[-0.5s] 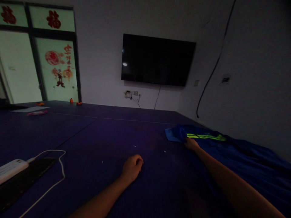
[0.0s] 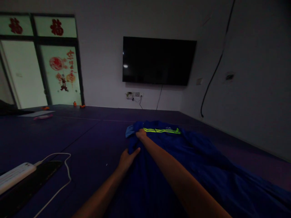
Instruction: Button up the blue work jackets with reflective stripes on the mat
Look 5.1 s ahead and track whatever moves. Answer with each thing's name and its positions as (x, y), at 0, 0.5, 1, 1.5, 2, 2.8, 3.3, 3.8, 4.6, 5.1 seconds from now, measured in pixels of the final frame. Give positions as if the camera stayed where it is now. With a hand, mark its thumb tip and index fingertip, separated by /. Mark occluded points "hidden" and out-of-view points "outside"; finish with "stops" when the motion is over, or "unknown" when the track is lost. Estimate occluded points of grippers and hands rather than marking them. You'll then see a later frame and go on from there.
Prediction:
blue work jacket with reflective stripes: (175, 170) (147, 172) (153, 172) (160, 171) (160, 175) (156, 169) (151, 161) stops
left hand: (140, 149)/(137, 150) (109, 156)/(111, 153) (115, 162)/(117, 150) (108, 162)/(112, 154) (112, 160)/(110, 145) (145, 145)/(146, 140) (145, 140)/(145, 136) (146, 141)/(146, 137) (146, 141)/(146, 138) (145, 139)/(146, 138)
right hand: (137, 134)/(137, 132) (131, 135)/(131, 130) (173, 143)/(174, 138) (177, 152)/(178, 146) (181, 161)/(180, 152) (146, 141)/(147, 138) (146, 137)/(147, 133) (146, 137)/(145, 134) (146, 138)/(145, 135) (145, 137)/(142, 135)

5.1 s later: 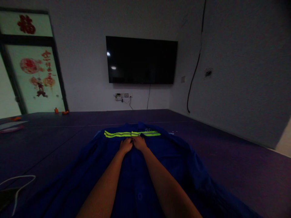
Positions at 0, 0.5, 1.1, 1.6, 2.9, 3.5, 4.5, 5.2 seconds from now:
left hand: (133, 142)/(134, 140) (131, 140)/(134, 136) (132, 140)/(132, 136) (131, 139)/(130, 134) (131, 139)/(132, 139) stops

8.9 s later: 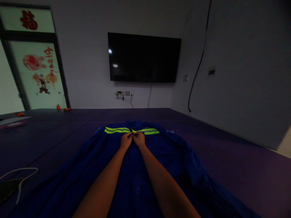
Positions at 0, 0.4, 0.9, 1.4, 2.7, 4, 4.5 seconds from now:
left hand: (132, 136)/(133, 133) (132, 136)/(134, 134) (132, 136)/(134, 135) (132, 136)/(135, 135) (133, 138)/(135, 140) (131, 137)/(133, 136) (132, 138)/(133, 136)

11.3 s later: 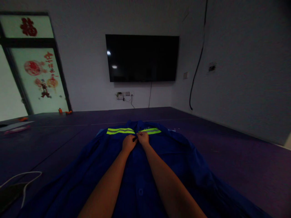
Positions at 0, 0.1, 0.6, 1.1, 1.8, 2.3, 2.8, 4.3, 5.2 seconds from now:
left hand: (137, 140)/(136, 141) (137, 140)/(136, 141) (137, 140)/(136, 141) (135, 138)/(136, 138) (135, 140)/(137, 138) (134, 141)/(137, 140) (134, 141)/(138, 140) (135, 140)/(137, 139) (135, 137)/(131, 145)

